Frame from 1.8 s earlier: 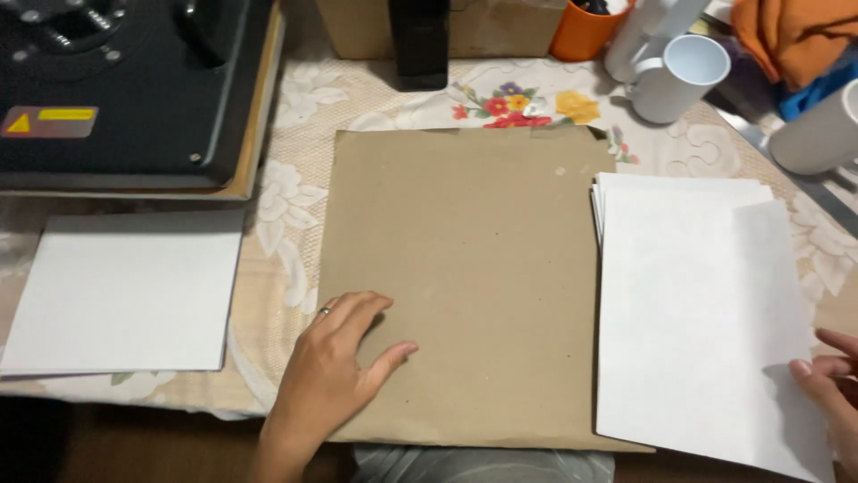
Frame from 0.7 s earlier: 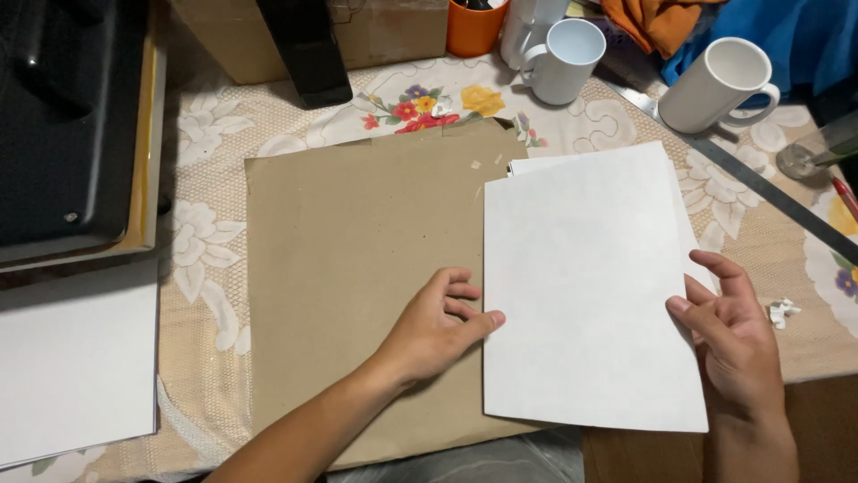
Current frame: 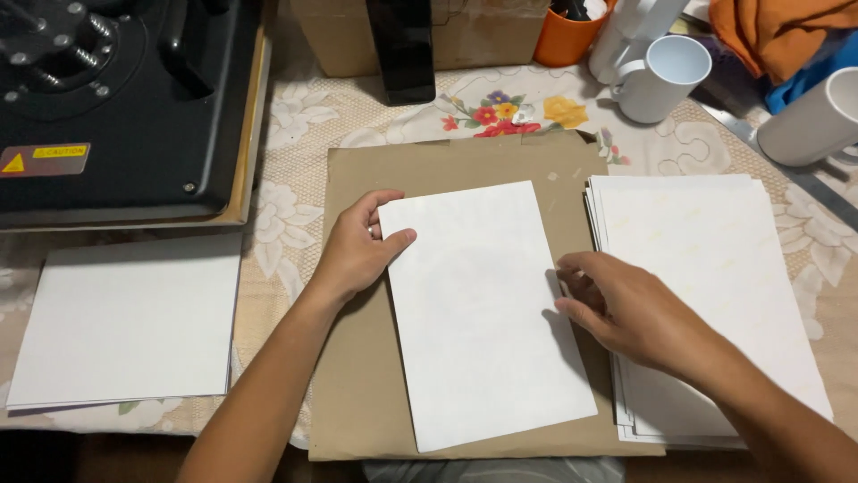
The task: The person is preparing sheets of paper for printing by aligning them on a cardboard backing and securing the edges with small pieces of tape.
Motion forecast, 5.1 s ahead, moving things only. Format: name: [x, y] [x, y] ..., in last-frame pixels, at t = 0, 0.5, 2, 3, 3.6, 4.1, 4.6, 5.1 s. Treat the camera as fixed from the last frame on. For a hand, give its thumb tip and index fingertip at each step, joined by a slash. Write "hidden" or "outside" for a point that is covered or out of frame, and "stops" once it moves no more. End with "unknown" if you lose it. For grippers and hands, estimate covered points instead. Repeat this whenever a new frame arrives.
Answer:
left hand: [404, 240]/[392, 199] [422, 208]/[422, 194] [423, 198]/[415, 218] [424, 205]/[424, 208] [426, 205]/[425, 209] [424, 198]/[422, 206] [425, 205]/[422, 216] [425, 203]/[422, 214]
right hand: [561, 304]/[562, 266] [435, 277]/[432, 241] [427, 285]/[428, 234] [427, 278]/[425, 240] stops

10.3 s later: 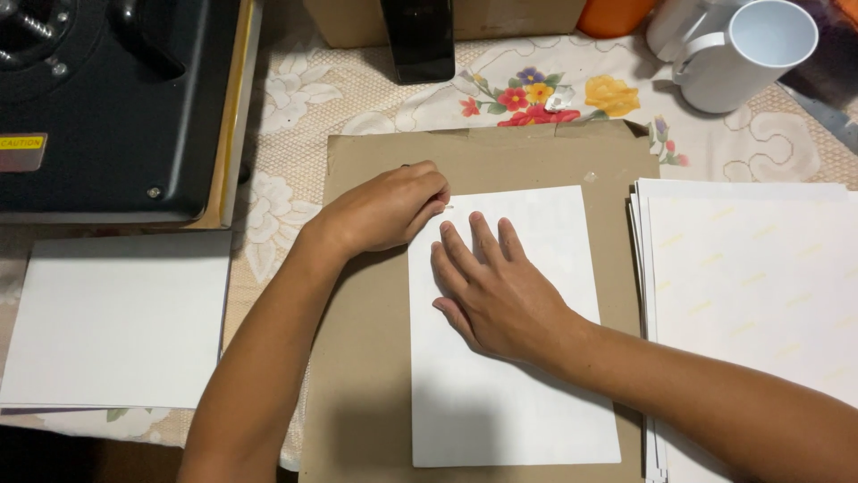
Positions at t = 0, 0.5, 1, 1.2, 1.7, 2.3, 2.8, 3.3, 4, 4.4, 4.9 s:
left hand: [441, 201]/[434, 209] [450, 199]/[442, 209] [449, 194]/[444, 206] [447, 195]/[442, 206] [442, 203]/[442, 208] [437, 197]/[446, 203] [439, 200]/[443, 203] [439, 201]/[446, 204] [444, 199]/[447, 200] stops

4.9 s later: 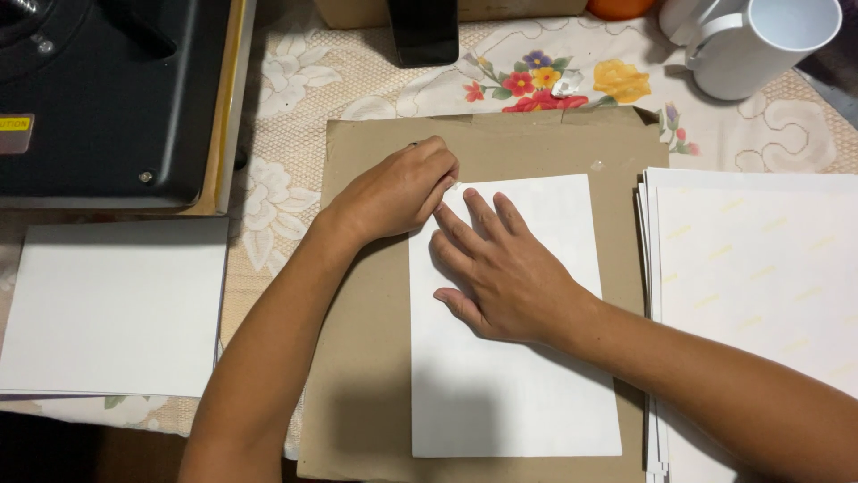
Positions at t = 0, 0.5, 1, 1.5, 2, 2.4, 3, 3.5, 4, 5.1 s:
left hand: [451, 177]/[448, 184] [449, 172]/[447, 181] [446, 168]/[443, 180] [440, 165]/[443, 170] [418, 132]/[425, 125] [514, 191]/[514, 186] [524, 182]/[541, 177] [522, 182]/[544, 175] [520, 181]/[551, 176] [524, 180]/[553, 178]
right hand: [436, 291]/[425, 235] [436, 292]/[425, 235] [436, 291]/[426, 235] [437, 291]/[427, 237] [435, 293]/[430, 238] [441, 293]/[435, 243] [439, 292]/[441, 244] [439, 291]/[437, 240] [440, 293]/[442, 250] [440, 292]/[443, 253]

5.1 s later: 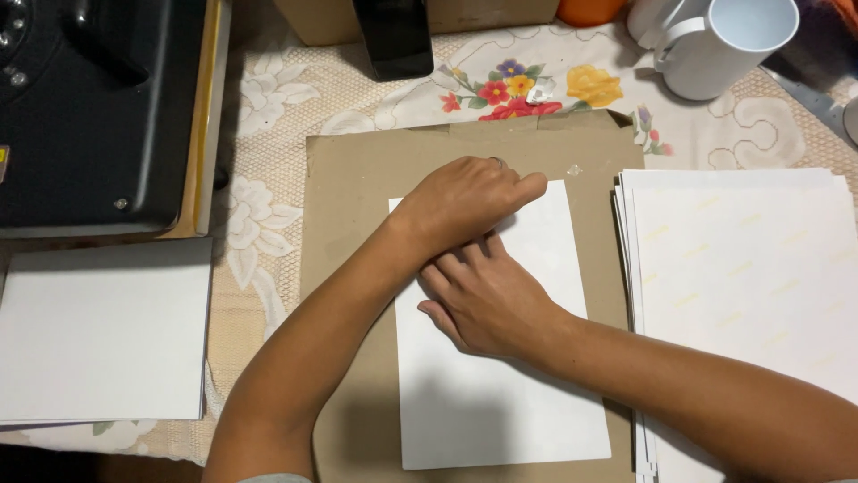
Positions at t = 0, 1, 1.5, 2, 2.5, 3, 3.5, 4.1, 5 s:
left hand: [503, 191]/[530, 188] [495, 190]/[487, 210] [504, 189]/[504, 200] [507, 191]/[504, 197] [505, 186]/[495, 201] [500, 178]/[492, 200] stops
right hand: [423, 306]/[427, 266] [426, 307]/[425, 264] [424, 307]/[428, 268] [420, 304]/[411, 248] [423, 307]/[425, 262] [425, 307]/[432, 269] [425, 307]/[436, 274] [422, 306]/[427, 265] [424, 307]/[431, 274]

